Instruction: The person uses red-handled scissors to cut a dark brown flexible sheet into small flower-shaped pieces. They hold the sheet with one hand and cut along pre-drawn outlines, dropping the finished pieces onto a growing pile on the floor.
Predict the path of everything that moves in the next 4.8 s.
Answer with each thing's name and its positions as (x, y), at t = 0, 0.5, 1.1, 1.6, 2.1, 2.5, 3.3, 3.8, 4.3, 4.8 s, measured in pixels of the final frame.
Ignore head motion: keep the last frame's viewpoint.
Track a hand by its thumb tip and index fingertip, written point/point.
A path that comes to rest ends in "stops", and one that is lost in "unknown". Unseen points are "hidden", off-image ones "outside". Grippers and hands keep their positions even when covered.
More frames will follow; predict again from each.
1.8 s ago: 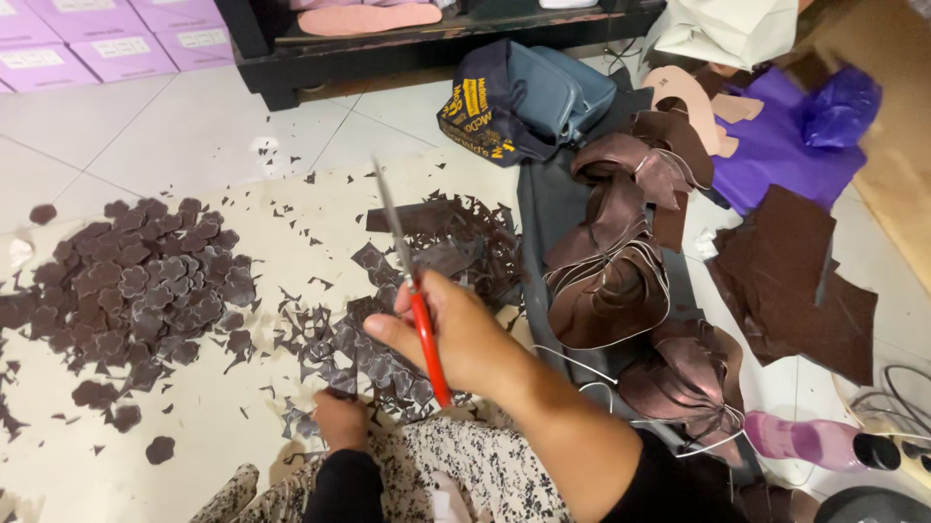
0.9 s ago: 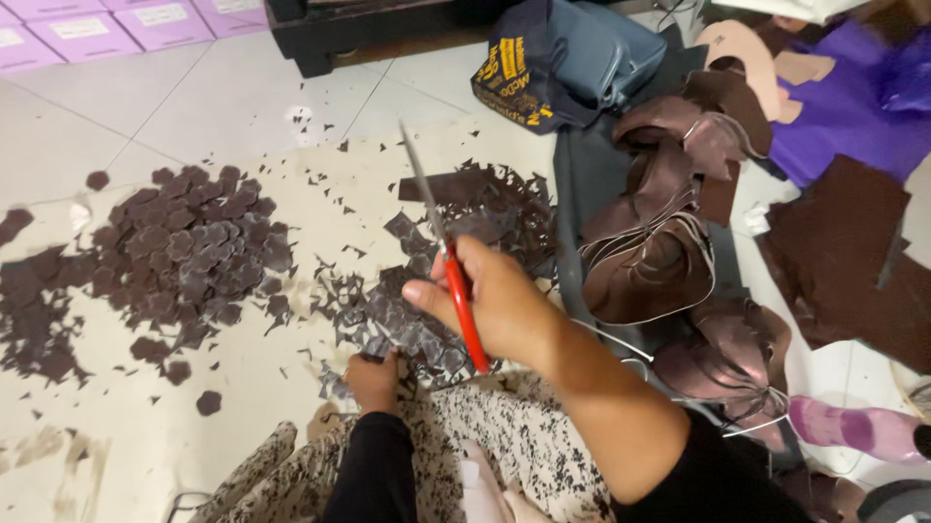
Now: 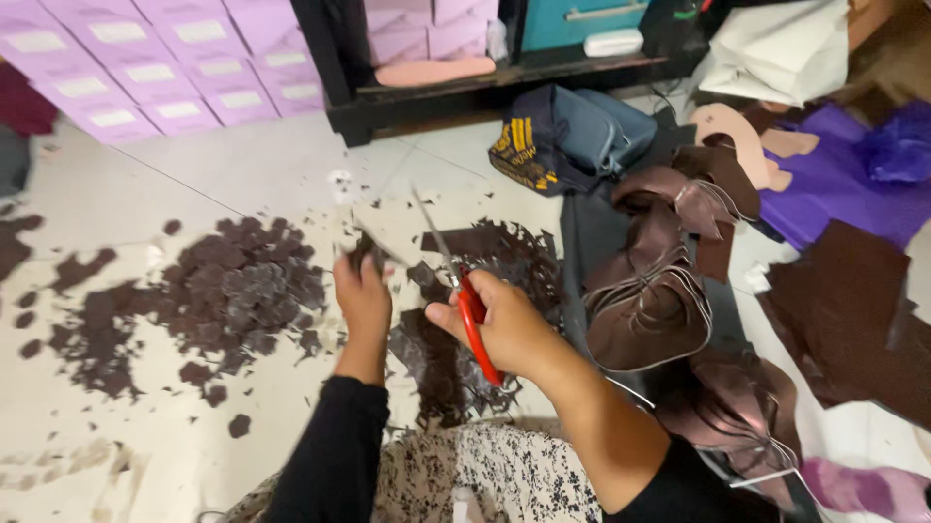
red-handled scissors: (460, 286) (467, 261) (483, 260) (474, 267) (473, 290) (492, 268) (416, 340) (425, 348) (421, 340) (423, 340)
dark brown sheet piece with flower outline: (364, 253) (389, 257) (413, 282) (404, 288) (388, 303) (350, 265) (329, 273) (348, 283) (351, 278) (355, 277)
left hand: (364, 250)/(356, 243) (383, 267)/(384, 259) (304, 489)/(300, 474) (135, 468)/(129, 459) (401, 321)/(408, 305) (366, 289)/(371, 282) (342, 288)/(343, 280) (368, 301)/(362, 288) (369, 295)/(363, 282) (370, 293)/(367, 280)
right hand: (429, 317)/(461, 314) (416, 289)/(439, 284) (427, 284)/(448, 281) (425, 295)/(445, 289) (421, 319)/(440, 310) (449, 297)/(462, 298) (397, 366)/(414, 370) (398, 372)/(417, 369) (397, 360)/(402, 356) (401, 356)/(399, 355)

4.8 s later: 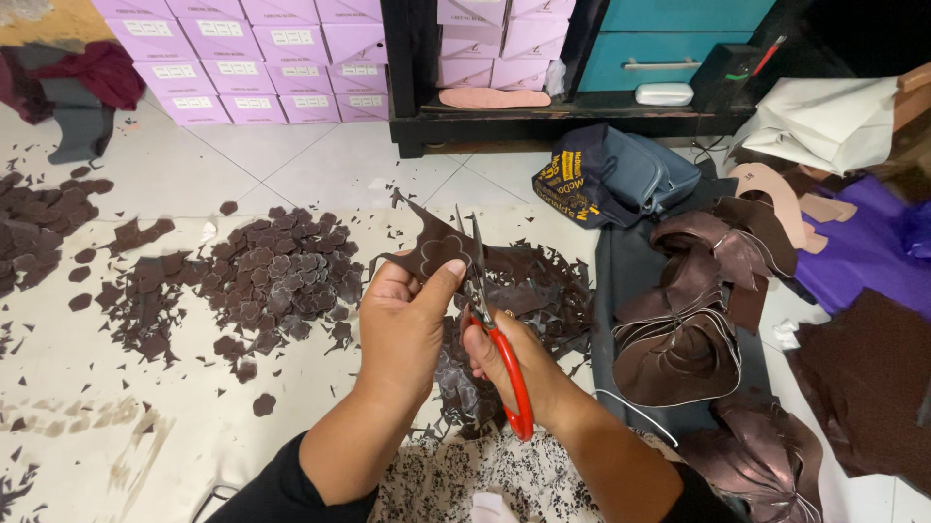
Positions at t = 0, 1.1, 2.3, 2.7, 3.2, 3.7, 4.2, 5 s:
dark brown sheet piece with flower outline: (441, 248) (439, 250) (424, 252) (422, 253) (419, 252) (420, 254) (433, 260) (440, 264)
left hand: (453, 265)/(450, 254) (453, 265)/(448, 256) (438, 271)/(438, 257) (437, 271)/(436, 258) (433, 271)/(427, 248) (431, 267)/(427, 261) (442, 272)/(439, 266) (446, 275)/(442, 275)
right hand: (471, 331)/(459, 336) (479, 322)/(476, 347) (478, 340)/(491, 360) (479, 337)/(494, 363) (476, 340)/(497, 369) (478, 342)/(497, 368) (487, 339)/(496, 370) (485, 337)/(485, 360)

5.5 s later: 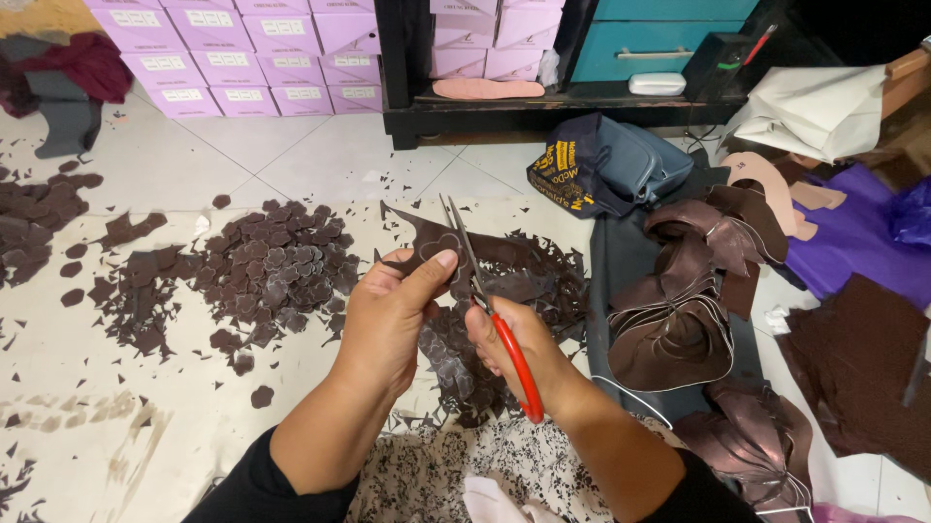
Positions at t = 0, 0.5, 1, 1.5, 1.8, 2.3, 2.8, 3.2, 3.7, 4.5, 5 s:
dark brown sheet piece with flower outline: (435, 245) (432, 245) (442, 247) (447, 244) (443, 244) (433, 244) (434, 242) (421, 239) (419, 233) (425, 226) (430, 231)
left hand: (444, 258)/(436, 256) (440, 255)/(431, 253) (452, 257)/(450, 255) (456, 258)/(463, 258) (450, 257)/(456, 260) (441, 256)/(450, 253) (437, 253)/(447, 252) (427, 248)/(439, 245) (419, 240)/(432, 251) (430, 238)/(441, 243) (436, 244)/(446, 249)

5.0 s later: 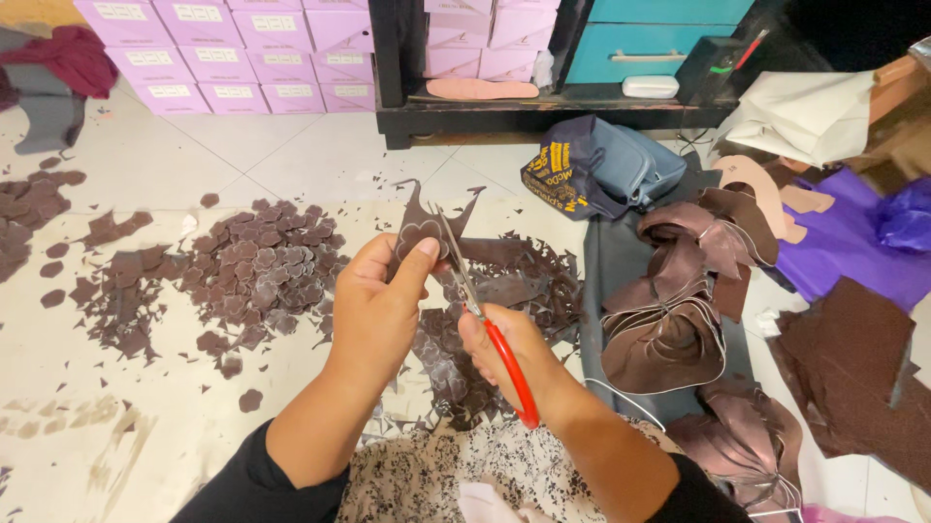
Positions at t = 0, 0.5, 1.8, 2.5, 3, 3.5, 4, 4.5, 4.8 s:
red-handled scissors: (482, 317) (478, 320) (475, 324) (475, 323) (474, 316) (479, 312) (482, 314) (479, 315) (492, 299)
dark brown sheet piece with flower outline: (423, 232) (412, 234) (416, 248) (418, 251) (427, 251) (441, 253) (438, 250) (428, 250) (450, 237)
left hand: (430, 246)/(440, 251) (417, 244)/(427, 253) (426, 256)/(426, 275) (428, 258)/(435, 267) (437, 265)/(438, 268) (444, 263)/(448, 266) (439, 260)/(443, 263) (427, 249)/(438, 257) (432, 257)/(425, 253)
right hand: (466, 317)/(475, 350) (462, 324)/(476, 356) (458, 333)/(467, 355) (463, 331)/(470, 357) (463, 326)/(465, 350) (469, 319)/(450, 325) (471, 318)/(464, 342) (467, 320)/(474, 351) (472, 304)/(485, 331)

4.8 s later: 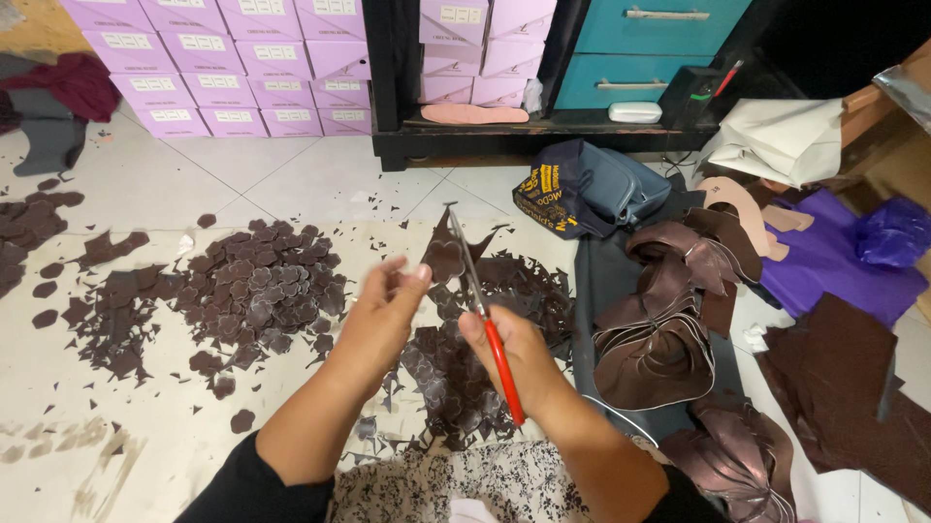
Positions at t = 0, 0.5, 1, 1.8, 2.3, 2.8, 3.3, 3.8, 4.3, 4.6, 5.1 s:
red-handled scissors: (484, 315) (481, 317) (471, 326) stops
dark brown sheet piece with flower outline: (444, 256) (437, 251) (427, 268) (428, 268) (408, 265) (404, 263) (410, 264) (404, 261) (414, 248) stops
left hand: (426, 275)/(419, 271) (434, 297)/(454, 293) (432, 273)/(438, 273) (428, 272)/(435, 272) (419, 269)/(425, 271) (419, 264)/(424, 257) (430, 271)/(422, 256) (422, 270)/(407, 267) (422, 264)/(431, 279) (430, 268)/(428, 290) (424, 265)/(425, 286)
right hand: (465, 320)/(478, 347) (461, 320)/(459, 329) (453, 331)/(451, 346) (459, 328)/(462, 355) (453, 334)/(467, 364) (452, 337)/(467, 366) (459, 335)/(464, 363) (453, 338)/(461, 368) (456, 334)/(462, 363) (455, 335)/(456, 360) (459, 333)/(465, 362)

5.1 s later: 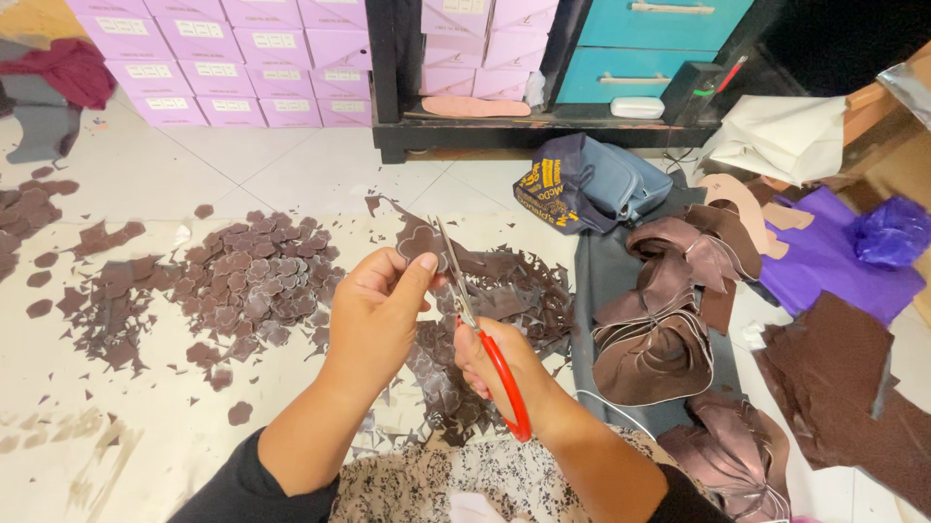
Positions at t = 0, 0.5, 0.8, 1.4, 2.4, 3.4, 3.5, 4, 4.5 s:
dark brown sheet piece with flower outline: (417, 241) (416, 242) (422, 248) (416, 248) (435, 278) (422, 270) (422, 269) (412, 264) (416, 263)
left hand: (429, 260)/(430, 281) (425, 262)/(423, 281) (432, 267)/(435, 276) (425, 266)/(429, 278) (443, 278)/(453, 277) (431, 267)/(436, 265) stops

